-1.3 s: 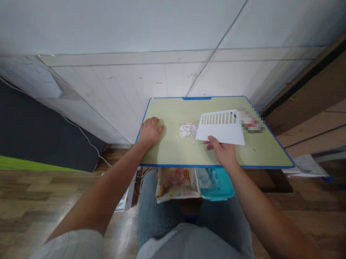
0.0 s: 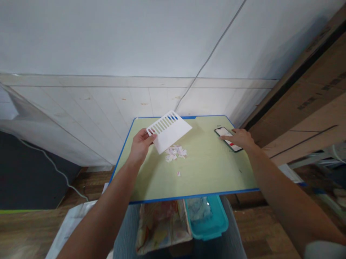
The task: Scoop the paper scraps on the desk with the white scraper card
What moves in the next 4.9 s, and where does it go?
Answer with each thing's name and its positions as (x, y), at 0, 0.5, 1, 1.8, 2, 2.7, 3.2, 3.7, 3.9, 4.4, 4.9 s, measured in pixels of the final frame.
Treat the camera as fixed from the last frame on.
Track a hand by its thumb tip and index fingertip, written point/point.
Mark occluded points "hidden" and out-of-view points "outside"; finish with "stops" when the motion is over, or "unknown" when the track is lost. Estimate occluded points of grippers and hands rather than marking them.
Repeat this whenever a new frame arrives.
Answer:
white slotted scraper card: (169, 131) (168, 130) (170, 130) (181, 135) (188, 145) (209, 161) (209, 162) (218, 165) (226, 171) (228, 174) (213, 162)
small paper scrap: (179, 174) (179, 174) (179, 174) (179, 174) (179, 174) (179, 174) (185, 175) (191, 175) (197, 186) (200, 198) hidden
left hand: (159, 135)/(153, 132) (159, 133)/(155, 131) (160, 133)/(156, 131) (167, 139)/(164, 135) (172, 146)/(172, 142) (157, 136)/(157, 136) (180, 178)/(182, 173) (174, 173)/(177, 170) (160, 164)/(163, 163) (149, 149)/(147, 143) (150, 150)/(148, 144)
right hand: (220, 136)/(229, 132) (219, 135)/(227, 135) (218, 135)/(228, 135) (190, 151)/(194, 148) (178, 155)/(183, 164) (198, 168)/(199, 179) (198, 169)/(201, 180) (206, 171)/(209, 181) (213, 179)/(217, 191) (218, 184)/(222, 194) (201, 170)/(204, 178)

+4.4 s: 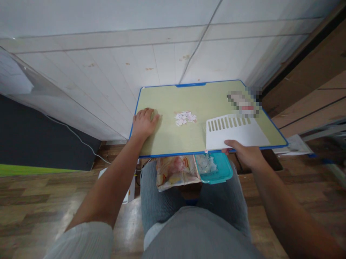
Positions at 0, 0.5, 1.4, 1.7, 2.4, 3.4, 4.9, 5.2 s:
white slotted scraper card: (235, 132) (221, 121) (215, 135) (216, 134) (203, 109) (223, 112) (220, 127) (218, 132)
right hand: (224, 141)/(227, 149) (209, 129)/(211, 137) (202, 143)/(206, 156) (204, 143)/(208, 155) (193, 120)/(194, 125) (210, 120)/(211, 125) (209, 136)/(214, 145) (206, 140)/(214, 152)

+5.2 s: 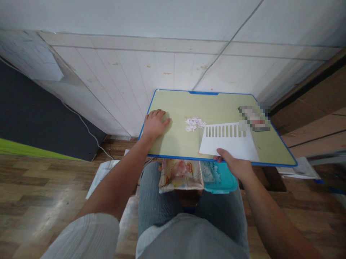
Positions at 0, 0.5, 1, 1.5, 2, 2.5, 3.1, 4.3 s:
white slotted scraper card: (228, 141) (222, 142) (220, 142) (223, 141) (237, 122) (206, 111) (219, 107) (239, 131)
pile of paper scraps: (195, 124) (195, 124) (195, 124) (195, 124) (195, 124) (186, 122) (193, 121) (193, 121)
left hand: (168, 118)/(166, 113) (168, 119)/(166, 114) (168, 119)/(166, 114) (168, 119)/(166, 114) (168, 118)/(166, 114) (167, 117)/(165, 114) (172, 105)/(172, 102) (174, 104)/(175, 101)
right hand: (215, 147)/(221, 161) (210, 150)/(213, 161) (209, 152)/(212, 163) (212, 149)/(215, 160) (226, 127)/(227, 127) (202, 118)/(203, 120) (210, 117)/(213, 125) (227, 138)/(227, 151)

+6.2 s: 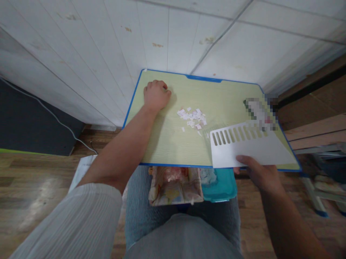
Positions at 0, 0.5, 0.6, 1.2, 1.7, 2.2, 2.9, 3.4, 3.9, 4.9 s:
white slotted scraper card: (249, 145) (257, 145) (256, 143) (247, 127) (251, 130) (250, 130) (251, 138) (251, 141) (247, 138) (239, 134)
small paper scrap: (207, 135) (207, 135) (207, 135) (207, 135) (207, 135) (209, 136) (214, 156) (219, 167) hidden hidden
thin paper scrap: (199, 134) (199, 134) (199, 134) (199, 134) (199, 134) (199, 134) (199, 134) (199, 134) (199, 134) (207, 157)
right hand: (234, 155)/(243, 169) (243, 154)/(248, 163) unknown

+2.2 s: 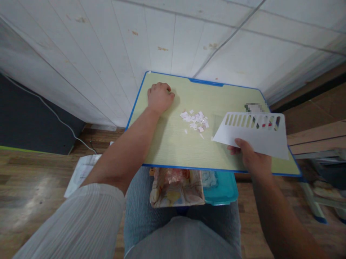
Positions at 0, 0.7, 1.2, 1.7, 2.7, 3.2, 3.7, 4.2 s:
white slotted scraper card: (252, 134) (254, 142) (254, 145) (249, 142) (241, 138) (241, 142) (255, 137) (246, 135)
small paper scrap: (212, 139) (217, 159) (222, 170) hidden hidden hidden hidden hidden
thin paper scrap: (202, 136) (202, 136) (202, 136) (202, 136) (209, 160) (216, 169) hidden hidden
right hand: (234, 142)/(235, 154) (239, 148)/(243, 158) (240, 154)/(247, 161) unknown

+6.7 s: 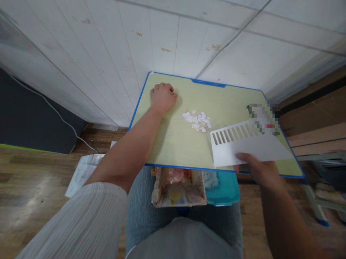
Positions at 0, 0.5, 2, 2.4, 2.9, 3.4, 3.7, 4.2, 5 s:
white slotted scraper card: (247, 143) (248, 143) (237, 106) (248, 117) (251, 119) (247, 135) (248, 140) (245, 138) (252, 146)
small paper scrap: hidden hidden hidden hidden hidden (208, 142) (207, 151) (209, 150) (219, 162)
left hand: (175, 93)/(174, 90) (173, 94)/(174, 91) (165, 87)/(167, 84) (166, 88)/(168, 86) (166, 89)/(169, 87) (167, 89)/(169, 87) (167, 89)/(169, 86) (173, 101)/(175, 99) (167, 117)/(164, 108)
right hand: (232, 151)/(240, 165) (234, 152)/(242, 162) (223, 113)/(224, 118) (235, 123)/(234, 128) (232, 125)/(232, 130) (231, 140)/(230, 151) (232, 146)/(235, 161) (229, 145)/(230, 157) (241, 153)/(242, 158)

